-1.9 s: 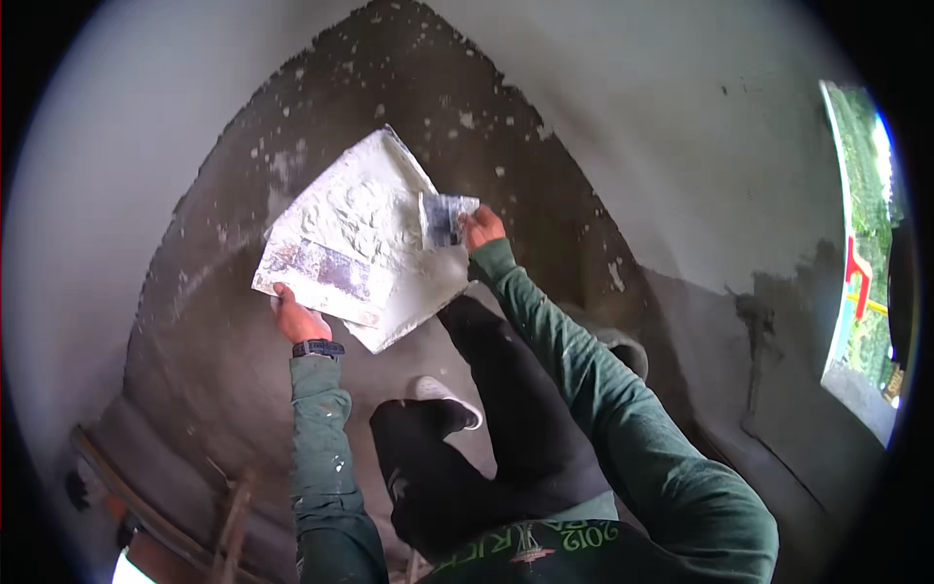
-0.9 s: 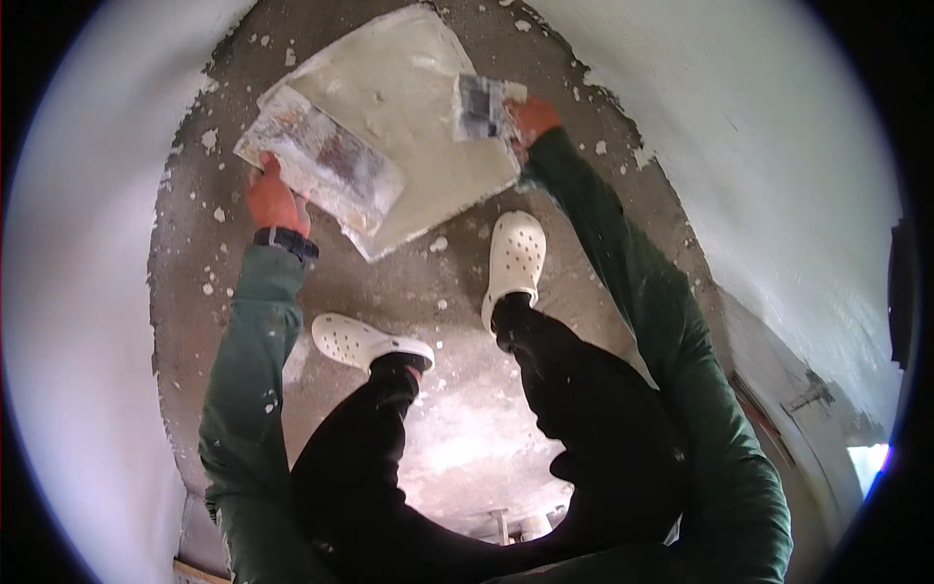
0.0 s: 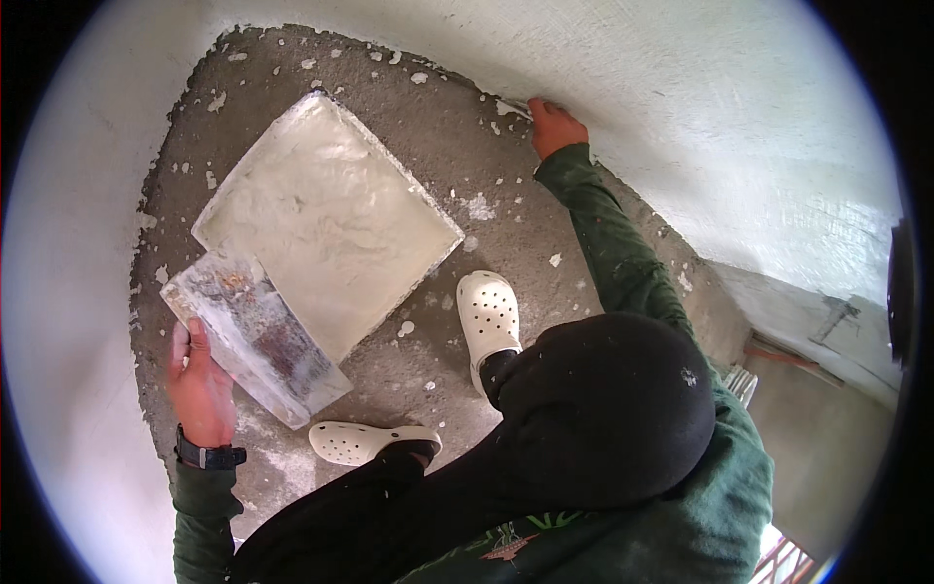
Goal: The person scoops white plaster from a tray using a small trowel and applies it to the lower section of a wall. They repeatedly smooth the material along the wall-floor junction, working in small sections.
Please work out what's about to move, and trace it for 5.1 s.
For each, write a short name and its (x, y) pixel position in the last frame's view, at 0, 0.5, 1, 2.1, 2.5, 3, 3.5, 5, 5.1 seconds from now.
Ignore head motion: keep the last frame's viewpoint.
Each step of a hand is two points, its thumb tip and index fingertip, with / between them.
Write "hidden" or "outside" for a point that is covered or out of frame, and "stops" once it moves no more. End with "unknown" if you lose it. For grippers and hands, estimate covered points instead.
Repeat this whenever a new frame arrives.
rectangular tray of white plaster: (328, 226) (328, 226) (328, 226) (328, 226) (328, 226) (328, 226) (328, 226) (317, 237) (315, 241)
large rectangular plastering trowel: (255, 336) (272, 336) (264, 335) (253, 382) (233, 388) (217, 422) (244, 467) (250, 473) (218, 460)
small metal putty scraper: (515, 107) (515, 105) (508, 105) (413, 71) (369, 58) (340, 13) (407, 141) (279, 342) (311, 327)
left hand: (188, 327)/(197, 305) (206, 329)/(218, 306) (204, 335)/(213, 310) (194, 381)/(202, 352) (179, 385)/(192, 363) (165, 422)/(176, 394) (184, 466)/(192, 434) (159, 445)/(175, 409) (141, 443)/(154, 410)
right hand: (541, 122)/(535, 108) (539, 113)/(534, 103) (532, 111)/(527, 101) (434, 72)/(427, 55) (387, 63)/(380, 48) (359, 27)/outside (418, 136)/(430, 124) (305, 346)/(296, 323) (328, 349)/(305, 340)

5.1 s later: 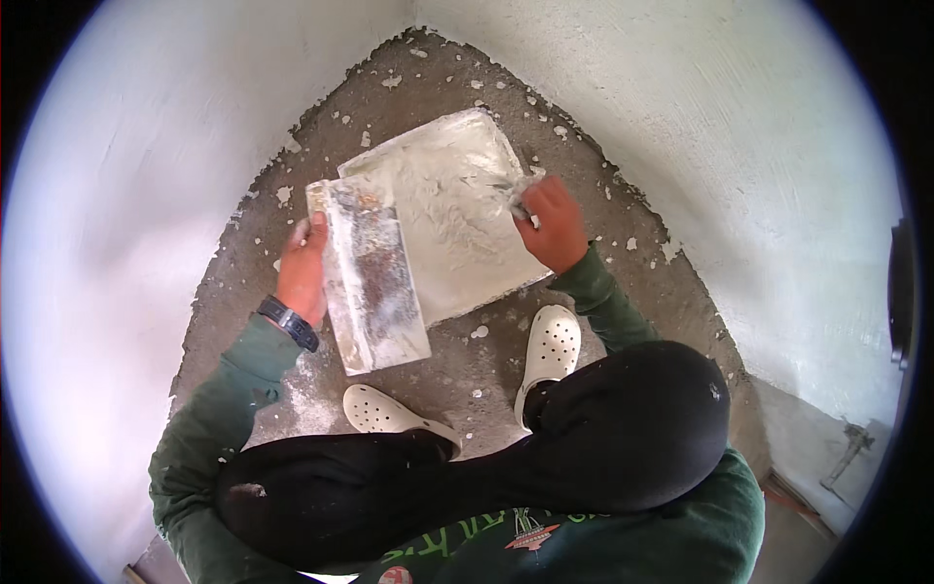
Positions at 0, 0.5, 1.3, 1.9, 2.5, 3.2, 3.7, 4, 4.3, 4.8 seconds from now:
rectangular tray of white plaster: (445, 216) (414, 238) (417, 239) (441, 210) stops
large rectangular plastering trowel: (368, 273) (248, 329) (212, 351) (283, 165) (66, 180) hidden hidden hidden (214, 119) (181, 177)
small metal putty scraper: (520, 194) (360, 218) (309, 207) (337, 60) (239, 24) (100, 134) (248, 47) (458, 34) (389, 97) (313, 116)
left hand: (320, 218)/(332, 217) (202, 297)/(219, 288) (182, 319)/(185, 303) (263, 164)/(269, 133) (59, 214)/(66, 184) unknown
right hand: (518, 215)/(515, 198) (382, 227)/(382, 210) (297, 195)/(326, 185) (335, 50)/(343, 42) (234, 11)/outside (101, 146)/(108, 132) (254, 45)/(268, 44) (464, 34)/(470, 49) (401, 90)/(411, 100) (318, 115)/(325, 124)

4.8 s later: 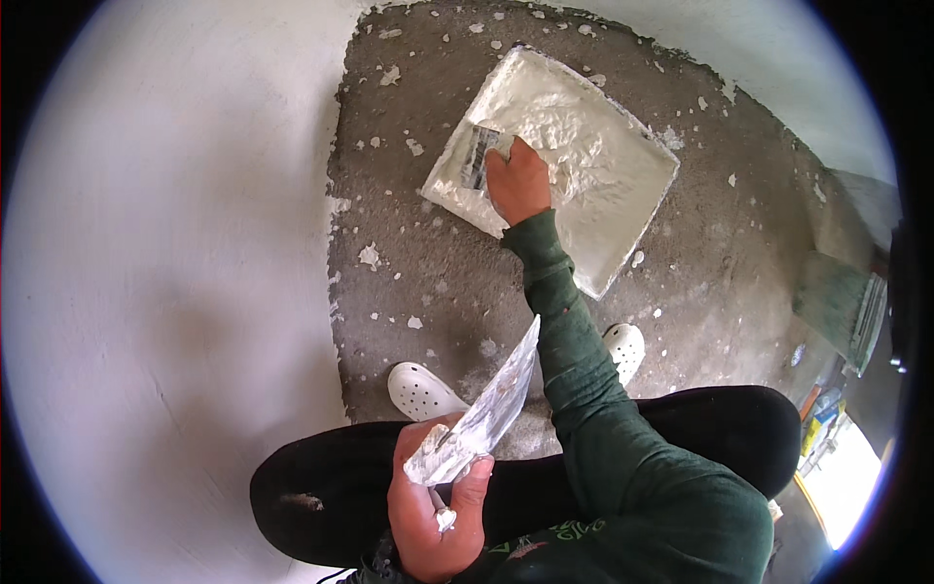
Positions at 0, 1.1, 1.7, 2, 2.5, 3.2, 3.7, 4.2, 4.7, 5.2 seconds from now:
large rectangular plastering trowel: (479, 412) (348, 516) (349, 513) (351, 503) (335, 488) (333, 483) (387, 519) (466, 550) outside (475, 573)
small metal putty scraper: (485, 158) (331, 220) (299, 224) (330, 187) (302, 173) (316, 140) (437, 130) (515, 202) (522, 221) (501, 199)
left hand: (483, 469)/(441, 426) (358, 553)/(306, 516) (354, 550)/(305, 515) (357, 541)/(309, 503) (337, 529)/(296, 499) (341, 524)/(316, 497) (393, 566)/(341, 524) outside/(407, 556) outside outside/(423, 582)
right hand: (497, 153)/(507, 159) (341, 217)/(348, 206) (299, 224)/(306, 222) (334, 180)/(341, 175) (297, 173)/(305, 171) (318, 132)/(329, 129) (453, 120)/(458, 128) (523, 195)/(533, 197) (528, 212)/(536, 213) (506, 189)/(514, 190)

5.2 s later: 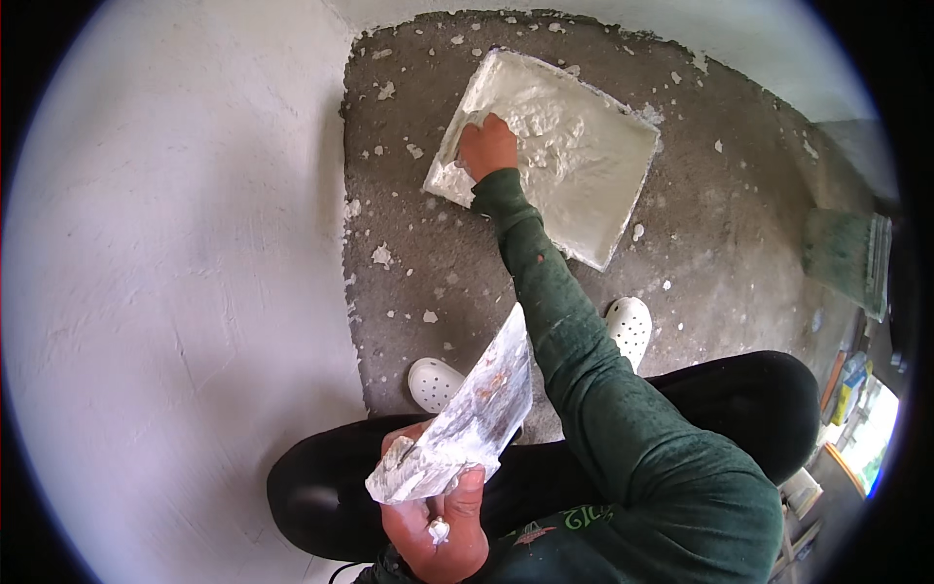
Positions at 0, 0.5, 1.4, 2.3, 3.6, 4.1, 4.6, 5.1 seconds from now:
large rectangular plastering trowel: (463, 416) (411, 298) (328, 260) (336, 244) (347, 262) (356, 318) (422, 321) (424, 351)
small metal putty scraper: (468, 139) (436, 96) (314, 79) (321, 56) (331, 79) (307, 111) (489, 101) (463, 107)
left hand: (468, 477)/(405, 434) (409, 343)/(367, 317) (323, 282)/(321, 278) (332, 270)/(311, 258) (343, 293)/(314, 277) (354, 363)/(316, 336) (422, 380)/(376, 330) (424, 412)/(374, 363)
right hand: (470, 129)/(479, 133) (456, 93)/(449, 91) (321, 73)/(331, 75) (330, 48)/(335, 52) (335, 71)/(344, 74) (309, 106)/(321, 106) (493, 91)/(506, 99) (465, 103)/(473, 110)

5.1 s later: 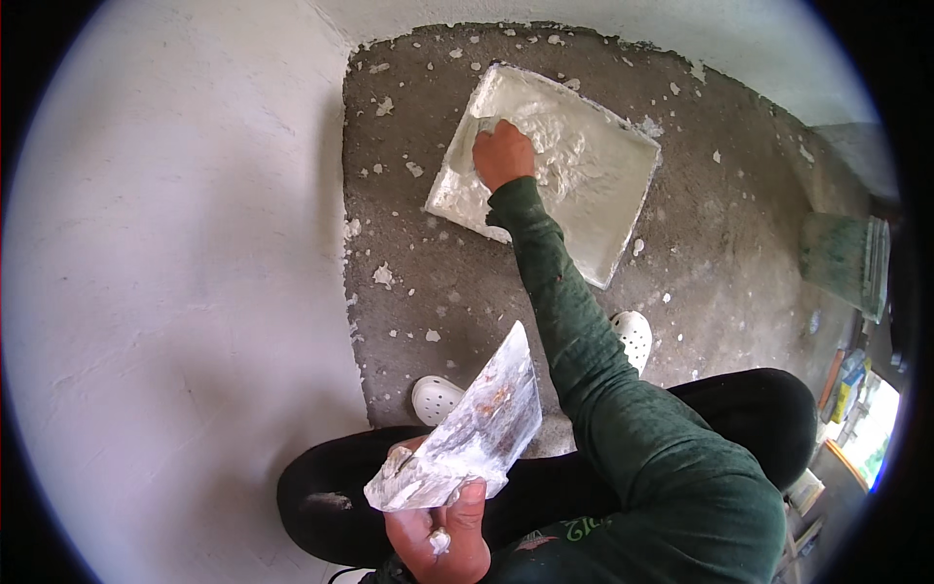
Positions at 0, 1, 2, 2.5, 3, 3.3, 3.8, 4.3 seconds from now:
large rectangular plastering trowel: (468, 429) (376, 348) (326, 338) (332, 312) (334, 300) (339, 304) (360, 333) (357, 394)
small metal putty scraper: (483, 137) (368, 73) (299, 72) (329, 62) (312, 52) (329, 84) (324, 71) (329, 240)
left hand: (473, 489)/(417, 440) (381, 397)/(333, 363) (323, 378)/(285, 352) (327, 350)/(297, 327) (325, 338)/(293, 318) (338, 341)/(298, 318) (359, 379)/(314, 348) (359, 434)/(329, 395)
right hand: (486, 133)/(493, 140) (392, 76)/(391, 69) (309, 71)/(314, 68) (338, 51)/(345, 52) (322, 43)/(330, 43) (337, 76)/(346, 73) (325, 69)/(331, 70) (332, 233)/(339, 236)

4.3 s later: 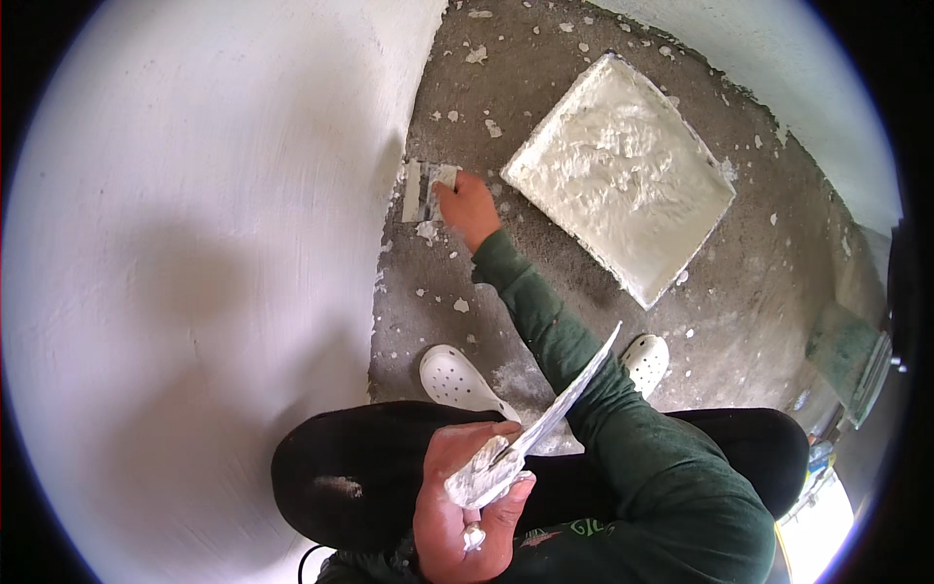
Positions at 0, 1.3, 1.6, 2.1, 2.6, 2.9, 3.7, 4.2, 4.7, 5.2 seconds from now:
large rectangular plastering trowel: (525, 432) (583, 538) (609, 527) (620, 530) (630, 527) (602, 535) (514, 568) (507, 567) (500, 544) (514, 519)
small metal putty scraper: (428, 191) (586, 160) (631, 198) (628, 188) (629, 182) (605, 189) (387, 296) (389, 306) (365, 290) (407, 216)
left hand: (517, 481)/(483, 429) (569, 571)/(550, 544) (601, 563)/(573, 531) (606, 571)/(571, 541) (609, 567)/(575, 536) (578, 571)/(555, 539) outside/(478, 566) outside/(469, 563) (491, 568)/(475, 547) (503, 552)/(489, 524)
right hand: (436, 185)/(440, 190) (610, 157)/(610, 169) (647, 192)/(650, 198) (637, 178)/(638, 186) (627, 186)/(626, 183) (628, 202)/(620, 195) (396, 302)/(406, 299) (396, 315)/(400, 309) (377, 286)/(382, 280) (408, 211)/(419, 211)

